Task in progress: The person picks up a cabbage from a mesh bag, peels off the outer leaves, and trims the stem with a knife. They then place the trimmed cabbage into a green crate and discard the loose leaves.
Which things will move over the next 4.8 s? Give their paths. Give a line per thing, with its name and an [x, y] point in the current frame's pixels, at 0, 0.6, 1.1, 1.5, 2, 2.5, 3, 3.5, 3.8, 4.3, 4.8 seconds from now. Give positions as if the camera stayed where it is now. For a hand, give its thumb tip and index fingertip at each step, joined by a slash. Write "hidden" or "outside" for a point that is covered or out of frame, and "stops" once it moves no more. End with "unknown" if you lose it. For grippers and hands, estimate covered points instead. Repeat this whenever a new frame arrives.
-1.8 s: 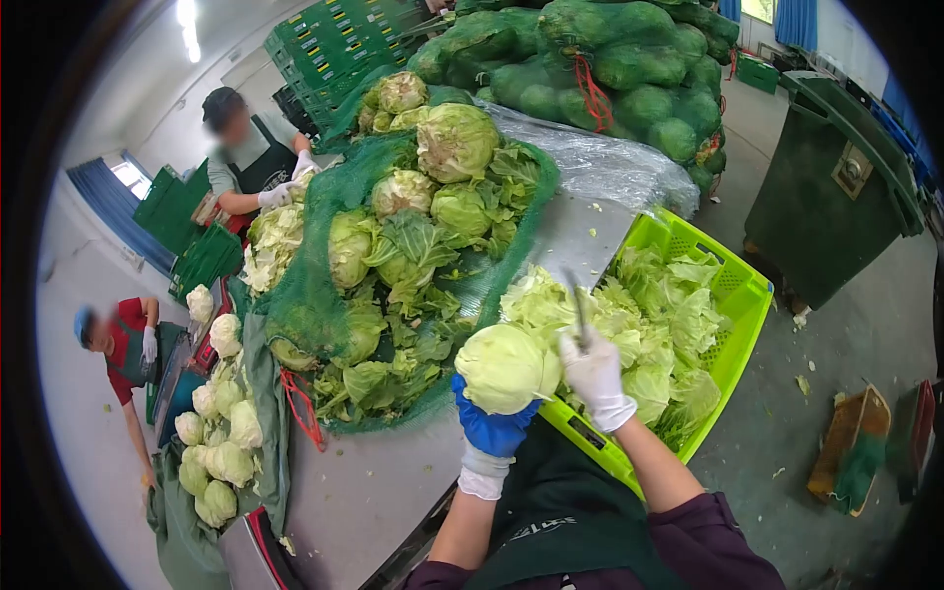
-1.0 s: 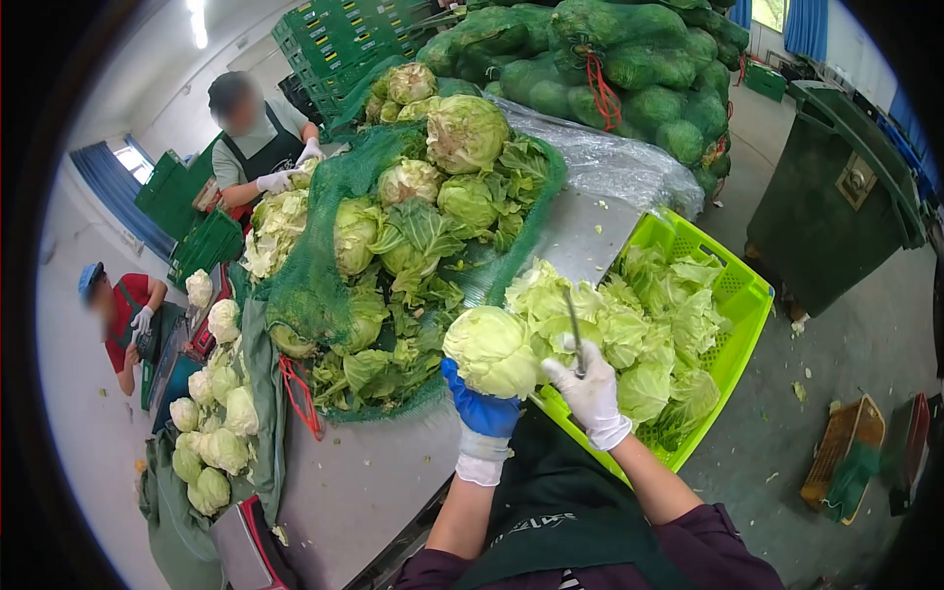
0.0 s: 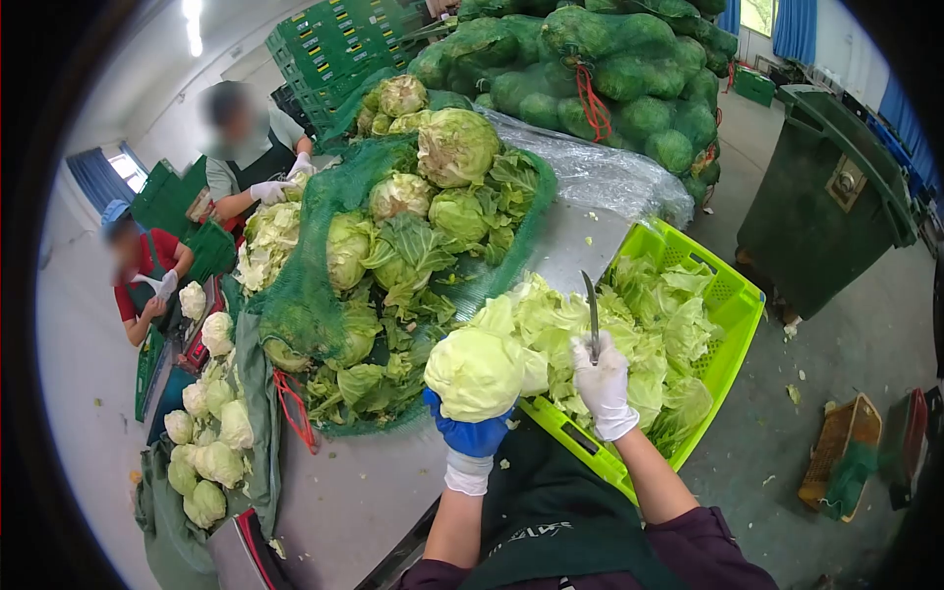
curved knife: [593, 316] [599, 299] [565, 341] [535, 348] [509, 354] [591, 332] [674, 307] [636, 314] [622, 309] [591, 302] [555, 294]
pale peeled cabbage: [475, 373] [491, 374] [477, 374] [484, 367] [493, 358] [471, 369] [430, 392] [212, 449] [199, 438] hidden hidden
bunch of loose cabbage leaves: [543, 322] [543, 322] [543, 322] [543, 322] [543, 322] [597, 323] [599, 374] [592, 373] [602, 375] [601, 359] [630, 347]
left hand: [500, 387]/[481, 348] [441, 381]/[486, 352] [431, 382]/[455, 330] [495, 405]/[489, 335] [513, 381]/[485, 323] [483, 395]/[444, 341] [374, 403]/[420, 369] [192, 463]/[200, 438] [183, 430]/[188, 418] [362, 321]/[374, 317] [295, 235]/[305, 225]
right hand: [568, 345]/[582, 338] [572, 333]/[584, 329] [543, 368]/[542, 383] [574, 380]/[580, 345] [535, 373]/[538, 371] [606, 348]/[610, 349] [650, 343]/[653, 348] [620, 336]/[631, 338] [628, 338]/[635, 336] [607, 394]/[621, 393] [684, 307]/[697, 310]

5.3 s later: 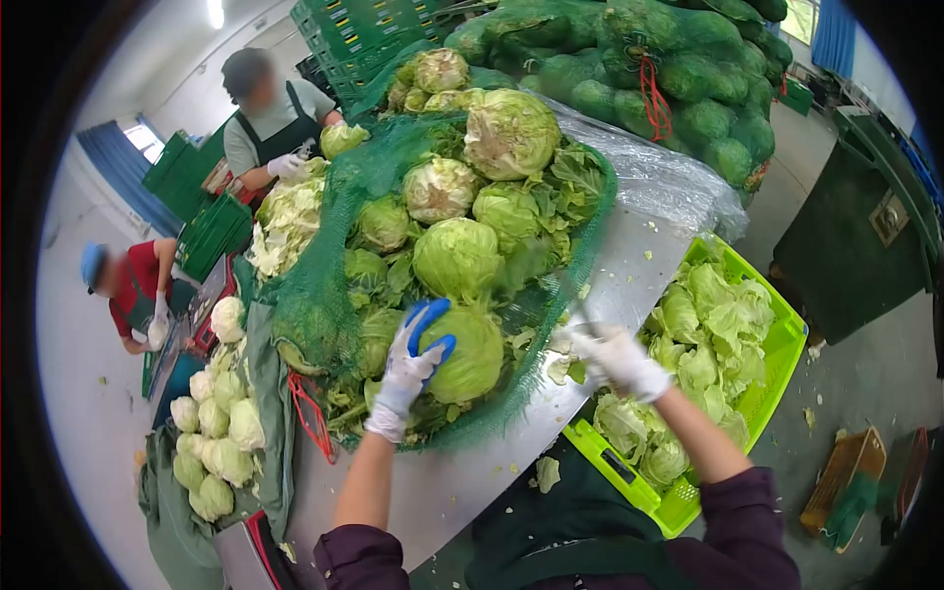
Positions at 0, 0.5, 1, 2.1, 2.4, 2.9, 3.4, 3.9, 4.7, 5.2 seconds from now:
curved knife: [580, 310] [535, 368] [604, 376] hidden hidden [610, 322] [648, 343] [625, 351] [590, 364] [627, 316]
large green cabbage with browned base: [460, 353] [482, 408] [560, 381] [574, 370] [550, 358] [549, 359] [584, 360] [597, 362] [568, 359] [557, 369]
bunch of loose cabbage leaves: hidden hidden hidden hidden hidden hidden hidden [623, 321] [651, 310] [637, 320]
left hand: [441, 337]/[419, 295] [466, 434]/[433, 393] [562, 391]/[540, 341] [588, 373]/[562, 327] [551, 353]/[528, 320] [508, 350]/[484, 301] [600, 365]/[564, 315] [597, 363]/[579, 327] [574, 358]/[545, 314] [555, 376]/[522, 331]
right hand: [573, 335]/[571, 337] [522, 406]/[523, 388] [604, 418]/[613, 380] [611, 383]/[610, 382] [595, 370]/[594, 368] [607, 354]/[609, 319] [637, 356]/[667, 327] [639, 325]/[645, 330] [596, 380]/[626, 353] [631, 329]/[639, 335]

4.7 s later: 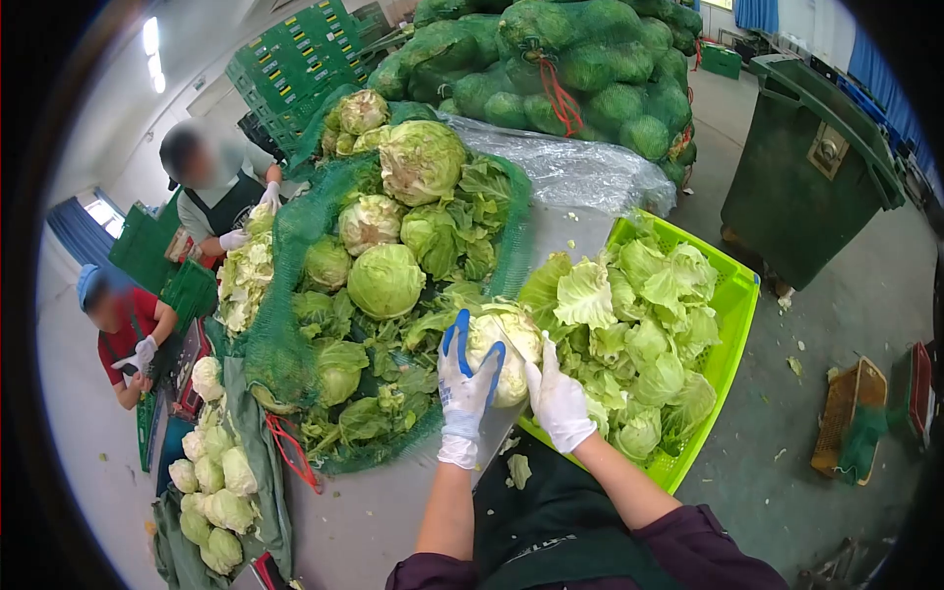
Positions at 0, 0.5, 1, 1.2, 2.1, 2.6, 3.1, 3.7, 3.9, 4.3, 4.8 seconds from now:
curved knife: [519, 354] [556, 305] hidden hidden [542, 332] [587, 307] [563, 330] [552, 325] [535, 336] [543, 328] [554, 318]
large green cabbage with browned base: [499, 354] [491, 367] [499, 376] [487, 380] [526, 349] [515, 365] [503, 362] [514, 357] [523, 353] [528, 358] [495, 373]
bunch of loose cabbage leaves: [568, 292] [563, 306] [531, 304] [523, 310] [516, 305] stops
left hand: [498, 350]/[465, 315] [486, 370]/[448, 335] [492, 385]/[462, 345] [477, 389]/[443, 354] [524, 338]/[504, 311] [507, 364]/[488, 336] [486, 364]/[465, 336] [505, 346]/[493, 318] [510, 338]/[497, 315] [510, 348]/[497, 323] [472, 366]/[452, 338]
right hand: [527, 367]/[554, 337] [560, 315]/[574, 320] [503, 322]/[516, 318] [514, 312]/[544, 308] [551, 348]/[578, 325] [574, 328]/[590, 312] [548, 353]/[557, 345] [542, 344]/[559, 312] [545, 354]/[572, 322] [573, 291]/[580, 314] [537, 344]/[565, 315]

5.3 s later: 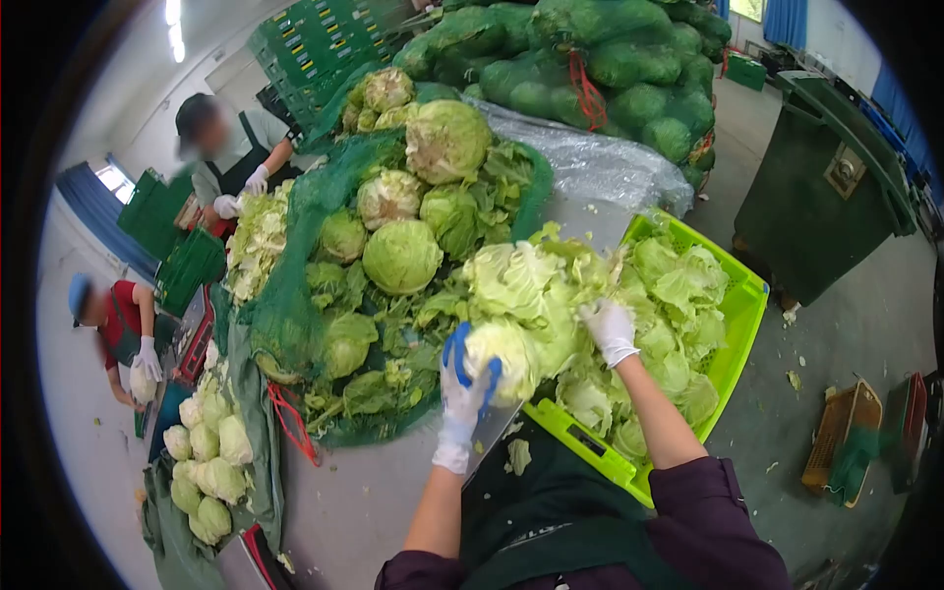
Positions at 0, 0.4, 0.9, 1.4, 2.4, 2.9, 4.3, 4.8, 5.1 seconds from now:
curved knife: [544, 318] [522, 330] [555, 308] [585, 288] hidden hidden [526, 318] [480, 332] [508, 311]
large green cabbage with browned base: [499, 361] [495, 349] [503, 347] [496, 360] [450, 392] [218, 473] [205, 440] stops
small leafy green cabbage: [345, 342] [345, 342] [345, 342] [345, 342] [345, 342] [345, 342] [379, 353] [439, 362] [495, 353]
bunch of loose cabbage leaves: [531, 288] [531, 288] [531, 288] [531, 288] [533, 292] [636, 334] [661, 303] stops
left hand: [499, 363]/[467, 326] [497, 340]/[464, 306] [533, 374]/[501, 318] [465, 364]/[464, 331] [432, 414]/[450, 378] [201, 499]/[204, 463] [384, 376]/[367, 334] [421, 400]/[382, 352] [484, 376]/[455, 331]
right hand: [576, 309]/[594, 299] [508, 375]/[527, 328] [542, 348]/[543, 338] [562, 313]/[590, 281] [508, 336]/[522, 313] [667, 266]/[672, 280] [528, 348]/[536, 341] [462, 376]/[469, 356] [503, 366]/[514, 312]

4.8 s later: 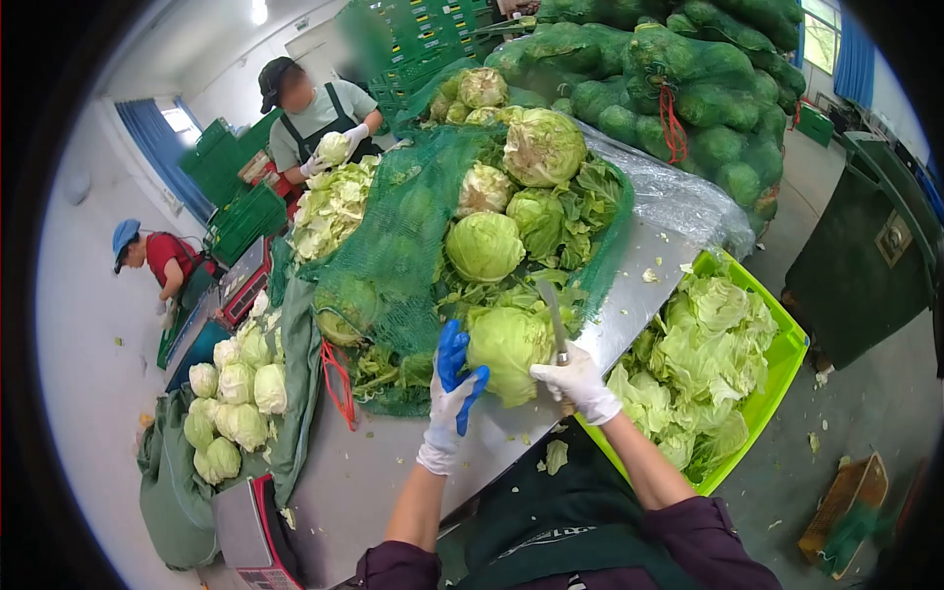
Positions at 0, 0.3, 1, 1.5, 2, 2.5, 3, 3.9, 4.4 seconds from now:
curved knife: [558, 327] [588, 312] [629, 337] [607, 342] [587, 345] [672, 304] [611, 329] [594, 320] [595, 323]
small leafy green cabbage: [509, 350] [562, 352] [567, 360] [569, 357] [543, 368] [581, 353] [579, 352] stops
left hand: [492, 379]/[461, 328] [554, 368]/[534, 322] [577, 361]/[557, 317] [587, 360]/[565, 316] [542, 383]/[516, 329] [567, 346]/[555, 322] [557, 335]/[537, 300] [584, 365]/[556, 324] [585, 364]/[553, 322]
right hand: [533, 365]/[541, 349] [574, 362]/[591, 315] [637, 372]/[645, 343] [605, 381]/[605, 378] [582, 382]/[594, 353] [644, 325]/[667, 308] [600, 359]/[621, 330] [602, 344]/[610, 316] [604, 352]/[611, 317]

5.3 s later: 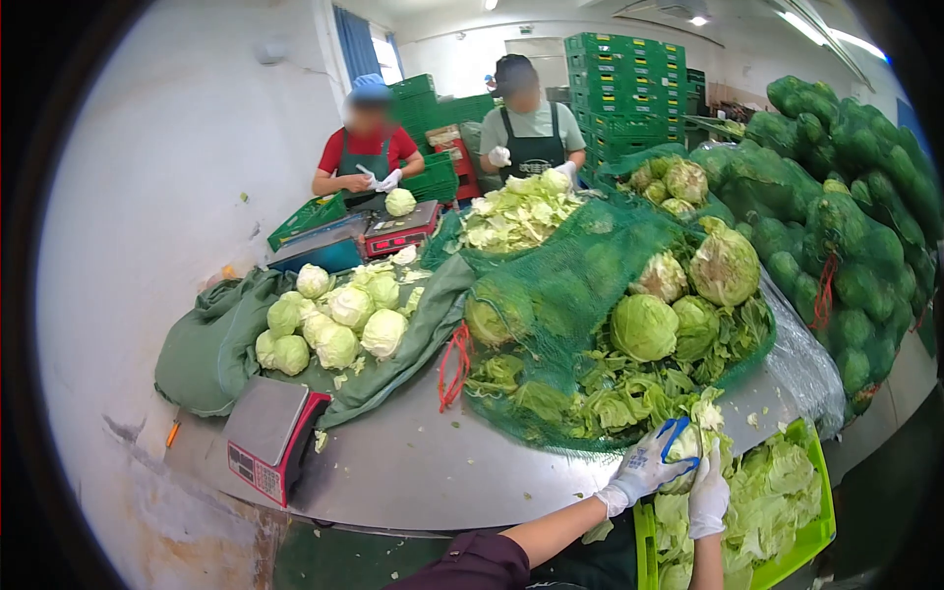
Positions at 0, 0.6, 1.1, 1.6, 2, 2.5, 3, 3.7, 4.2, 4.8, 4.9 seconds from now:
curved knife: [701, 440] [734, 441] [687, 454] [725, 449] [706, 447] [714, 459] [707, 454] [696, 453] [688, 452] [718, 456] [718, 457]
small leafy green cabbage: [683, 450] [671, 459] [671, 453] [677, 461] [663, 459] [655, 450] [673, 462] [659, 461] stops
bunch of loose cabbage leaves: hidden [728, 454] [771, 451] [771, 451] [771, 451] [771, 451] [771, 451] [733, 443] [749, 492] stops
left hand: [692, 461]/[680, 417] [668, 468]/[661, 421] [673, 460]/[663, 428] [683, 465]/[667, 434] [667, 463]/[662, 428] [644, 457]/[630, 427] [682, 447]/[682, 420] [665, 442]/[664, 408] [675, 440]/[674, 429] [650, 479]/[669, 427] [652, 479]/[659, 426]
right hand: [700, 461]/[719, 438] [737, 446]/[724, 461] [682, 475]/[706, 467] [719, 456]/[707, 470] [704, 460]/[712, 450] [693, 467]/[704, 466] [691, 471]/[702, 461] [736, 446]/[724, 459] [689, 465]/[697, 463] [704, 470]/[720, 463] [706, 478]/[727, 461]

